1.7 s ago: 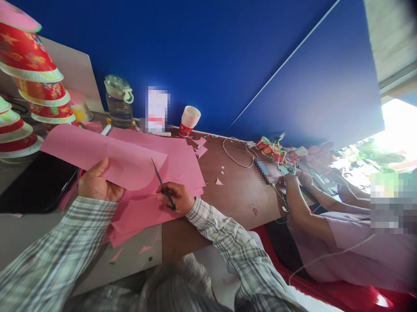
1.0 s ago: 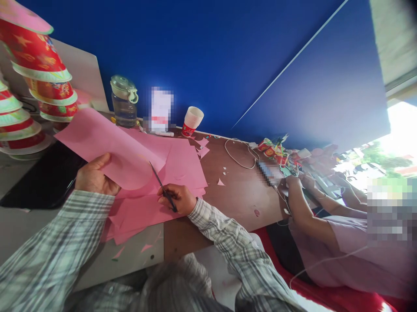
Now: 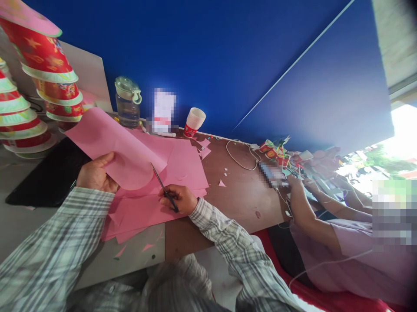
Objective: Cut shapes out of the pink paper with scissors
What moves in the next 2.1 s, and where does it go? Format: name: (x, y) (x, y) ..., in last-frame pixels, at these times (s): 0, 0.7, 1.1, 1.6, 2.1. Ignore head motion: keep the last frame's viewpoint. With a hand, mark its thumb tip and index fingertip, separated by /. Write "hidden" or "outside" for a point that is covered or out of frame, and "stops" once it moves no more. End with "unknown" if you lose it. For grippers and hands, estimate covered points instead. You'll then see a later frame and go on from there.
pink paper sheet: (117, 148) (122, 150) (125, 150) (127, 151) (123, 142)
black-handled scissors: (165, 190) (166, 189) (166, 187) (167, 186) (169, 183)
left hand: (114, 152)/(119, 148) (122, 154)/(127, 151) (126, 156)/(129, 152) (128, 157)/(133, 154) (145, 168)/(143, 153)
right hand: (159, 202)/(160, 196) (160, 201)/(159, 195) (165, 195)/(159, 192) (165, 193)/(159, 191) (162, 189)/(161, 185)

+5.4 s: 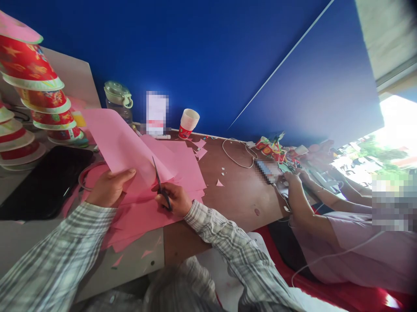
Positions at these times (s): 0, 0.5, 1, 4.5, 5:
pink paper sheet: (125, 149) (126, 150) (126, 148) (153, 164) (150, 165)
left hand: (135, 170)/(137, 163) (132, 169)/(133, 163) (131, 169)/(135, 164) (132, 167)/(135, 165) (127, 164)/(129, 161)

